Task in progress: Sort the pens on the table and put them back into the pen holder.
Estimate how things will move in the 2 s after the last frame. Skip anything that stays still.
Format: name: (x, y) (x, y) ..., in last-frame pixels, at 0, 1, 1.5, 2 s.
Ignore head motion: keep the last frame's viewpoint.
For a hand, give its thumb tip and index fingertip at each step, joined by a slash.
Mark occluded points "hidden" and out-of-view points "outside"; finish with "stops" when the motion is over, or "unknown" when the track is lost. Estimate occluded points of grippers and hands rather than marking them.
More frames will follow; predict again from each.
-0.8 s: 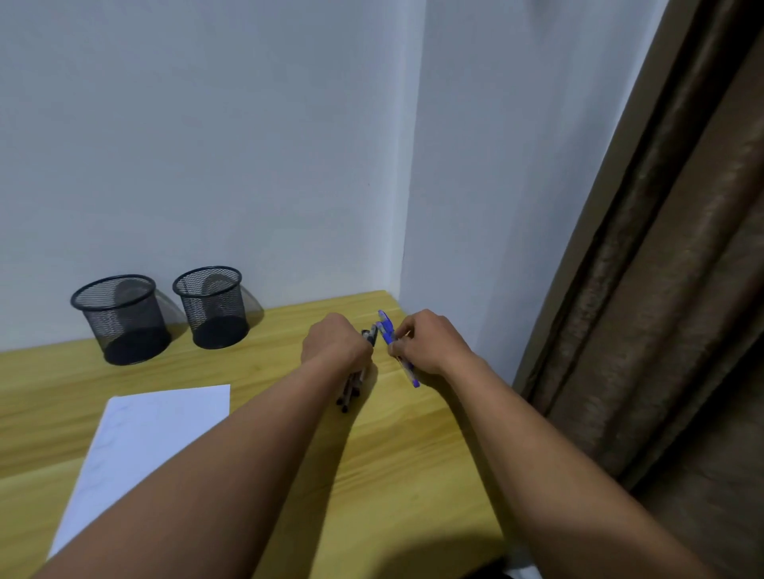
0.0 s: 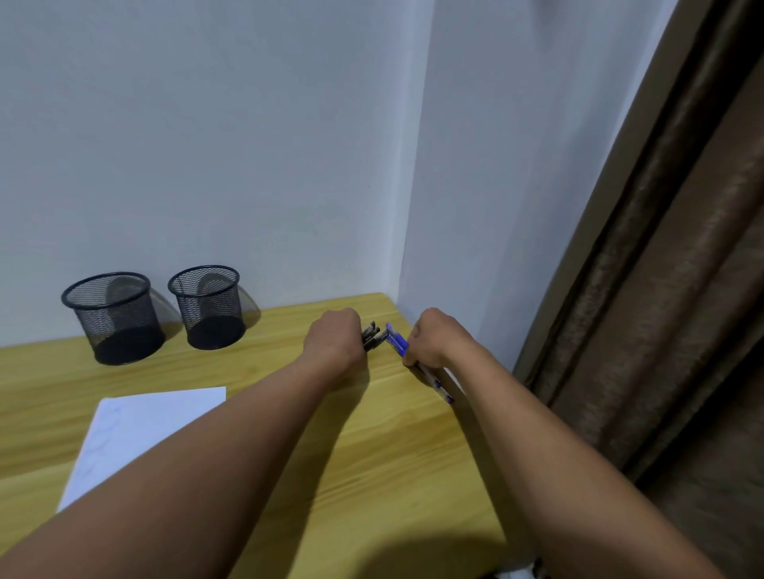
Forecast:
bunch of black pens: (364, 343) (204, 253) (57, 203) (94, 285)
bunch of blue pens: (418, 363) (293, 252) (169, 208) (184, 286)
left hand: (354, 344)/(352, 341) (212, 261)/(209, 229) (67, 202)/(46, 173) (101, 255)/(72, 227)
right hand: (403, 362)/(416, 352) (292, 254)/(290, 219) (167, 213)/(165, 193) (185, 246)/(206, 225)

